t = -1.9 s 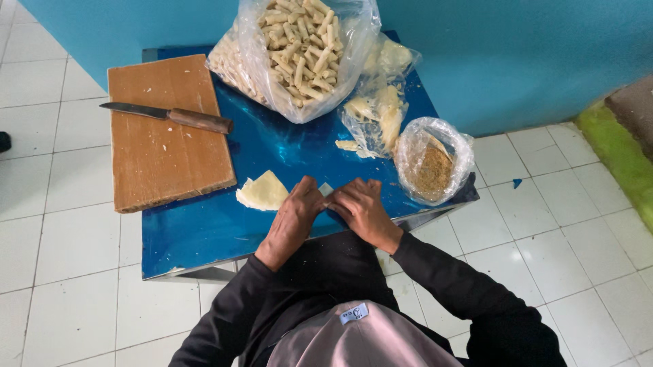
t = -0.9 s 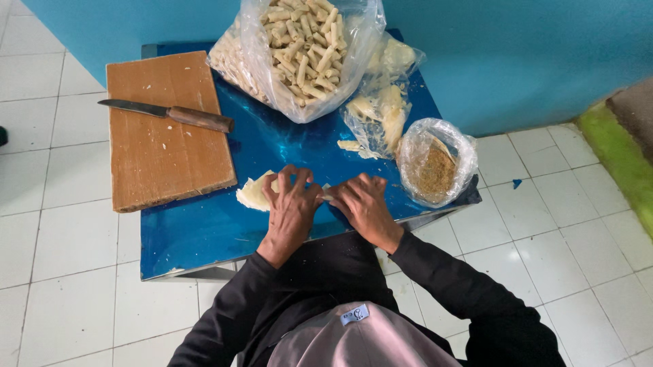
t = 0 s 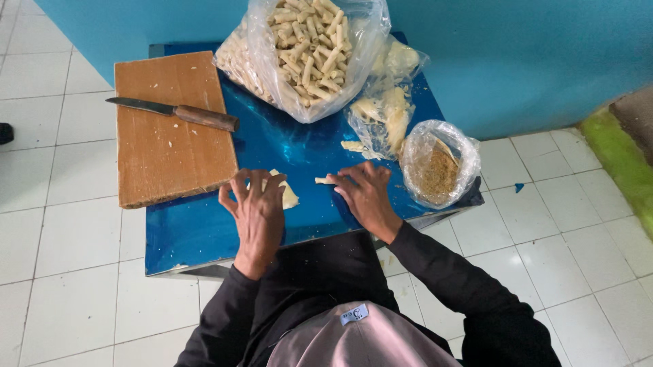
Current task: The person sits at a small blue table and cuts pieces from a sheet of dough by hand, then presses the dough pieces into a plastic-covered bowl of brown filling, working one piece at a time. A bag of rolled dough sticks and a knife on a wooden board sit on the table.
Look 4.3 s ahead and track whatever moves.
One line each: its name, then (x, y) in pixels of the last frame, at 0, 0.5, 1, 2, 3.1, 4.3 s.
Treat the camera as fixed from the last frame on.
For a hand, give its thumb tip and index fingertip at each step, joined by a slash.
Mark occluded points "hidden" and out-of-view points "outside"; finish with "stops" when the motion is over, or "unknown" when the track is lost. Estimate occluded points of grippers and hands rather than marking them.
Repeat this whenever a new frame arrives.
thin dough wrapper: hidden hidden (270, 184) (336, 196) stops
stack of pale yellow dough wrappers: (280, 192) (280, 192) (265, 194) stops
left hand: (281, 189)/(282, 177) (250, 202)/(241, 184) (247, 196)/(245, 183) (325, 216)/(327, 197) (321, 219)/(321, 206) (316, 204)/(315, 194)
right hand: (337, 190)/(329, 177) (332, 115)/(326, 98) (274, 187)/(272, 182) (367, 169)/(352, 163) (350, 193)/(328, 181) (442, 168)/(431, 165)

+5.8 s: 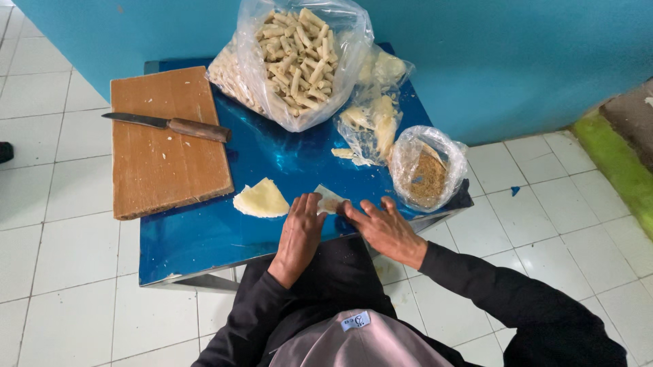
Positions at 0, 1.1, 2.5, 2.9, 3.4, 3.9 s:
thin dough wrapper: (329, 201) (323, 197) (322, 192) (320, 193) (321, 189) (313, 188)
left hand: (323, 215)/(320, 197) (314, 211)/(319, 206) (321, 199)/(320, 193) (319, 198)/(314, 190) (310, 192)/(312, 186) (254, 205)/(250, 192)
right hand: (363, 223)/(345, 212) (334, 209)/(333, 204) (326, 201)/(325, 194) (328, 199)/(323, 192) (340, 194)/(324, 186) (321, 195)/(313, 186)

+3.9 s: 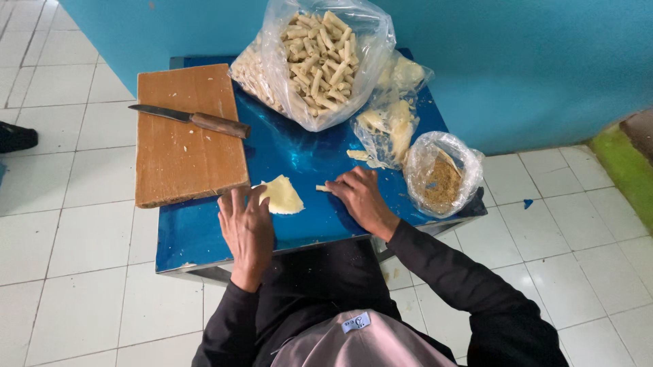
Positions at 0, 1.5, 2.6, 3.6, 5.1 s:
thin dough wrapper: hidden (298, 172) (335, 204) stops
left hand: (266, 201)/(263, 189) (276, 191)/(267, 196) (330, 233)/(331, 213) (333, 234)/(328, 214) (317, 211)/(315, 202)
right hand: (332, 196)/(325, 186) (309, 166)/(306, 169) (377, 129)/(369, 127) (355, 202)/(330, 194) (428, 180)/(426, 178)

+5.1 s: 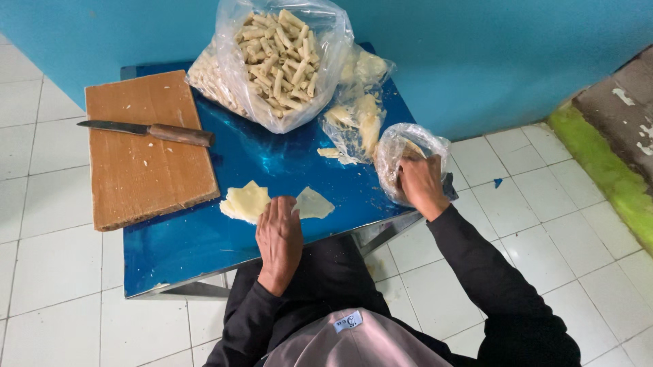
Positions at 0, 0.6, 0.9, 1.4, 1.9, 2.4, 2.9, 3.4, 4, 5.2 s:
left hand: (296, 212)/(292, 204) (298, 205)/(291, 192) (309, 211)/(299, 197) (305, 217)/(306, 206) (301, 214)/(305, 204) (305, 215)/(309, 206) (307, 220)/(310, 206) (305, 209)/(307, 206) (308, 207)/(308, 206) (309, 202)/(306, 194)
right hand: (402, 170)/(400, 168) (323, 197)/(323, 195) (331, 222)/(311, 208) (352, 210)/(327, 214) (337, 222)/(331, 206) (327, 213)/(319, 193) (329, 215)/(321, 202) (319, 200)/(317, 196) (315, 205)/(315, 201) (317, 200)/(316, 193)

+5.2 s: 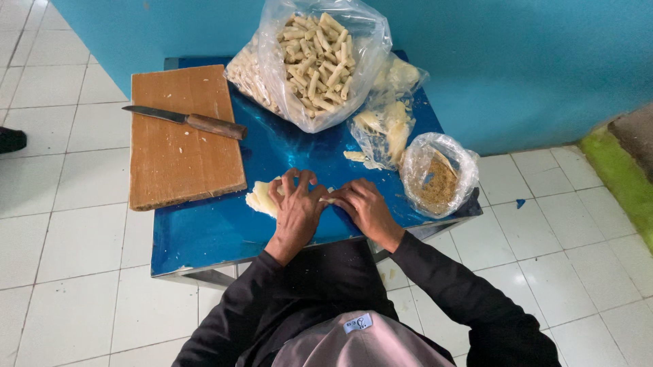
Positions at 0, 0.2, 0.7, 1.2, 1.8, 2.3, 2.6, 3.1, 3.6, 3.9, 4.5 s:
thin dough wrapper: hidden hidden hidden hidden hidden (277, 189) (290, 191) (311, 191) (324, 186) (362, 172) (335, 207)
stack of pale yellow dough wrappers: (263, 198) (263, 198) (263, 198) (263, 198) (263, 198) (276, 201) (288, 201) (262, 195) (262, 195) (286, 197) (271, 197)
left hand: (327, 204)/(326, 195) (326, 201)/(326, 193) (322, 193)/(326, 185) (308, 186)/(308, 176) (259, 202)/(249, 189) (258, 199)/(257, 191) (287, 188)/(273, 175) (309, 188)/(298, 184) (298, 192)/(294, 192) (280, 193)/(272, 180) (269, 200)/(260, 186)
right hand: (336, 202)/(335, 195) (337, 199)/(338, 194) (340, 193)/(337, 187) (336, 194)/(332, 185) (339, 107)/(337, 88) (279, 190)/(281, 187) (293, 181)/(289, 187) (315, 184)/(311, 187) (346, 181)/(339, 182) (361, 178)/(358, 174) (399, 155)/(382, 148)

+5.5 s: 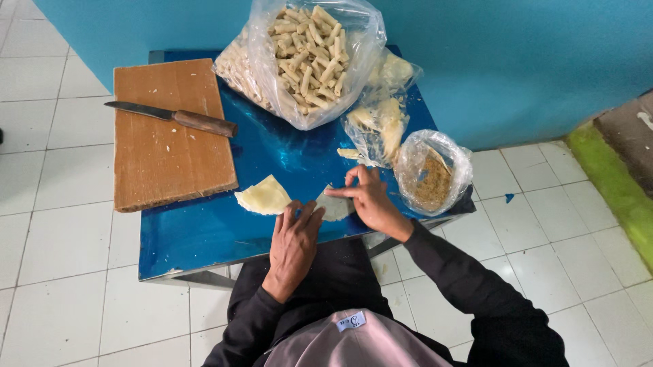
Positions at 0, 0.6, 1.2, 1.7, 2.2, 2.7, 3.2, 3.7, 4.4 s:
left hand: (315, 226)/(321, 208) (323, 208)/(313, 200) (317, 210)/(310, 205) (312, 202)/(311, 194) (324, 224)/(322, 197) (318, 210)/(321, 194) (325, 221)/(328, 206) (322, 203)/(325, 202) (325, 210)/(326, 200)
right hand: (358, 197)/(327, 195) (367, 193)/(346, 180) (417, 189)/(417, 191) (333, 204)/(337, 201) (371, 225)/(331, 221) (363, 225)/(346, 210) (342, 214)/(334, 202) (333, 206)/(331, 200) (330, 202)/(329, 198)

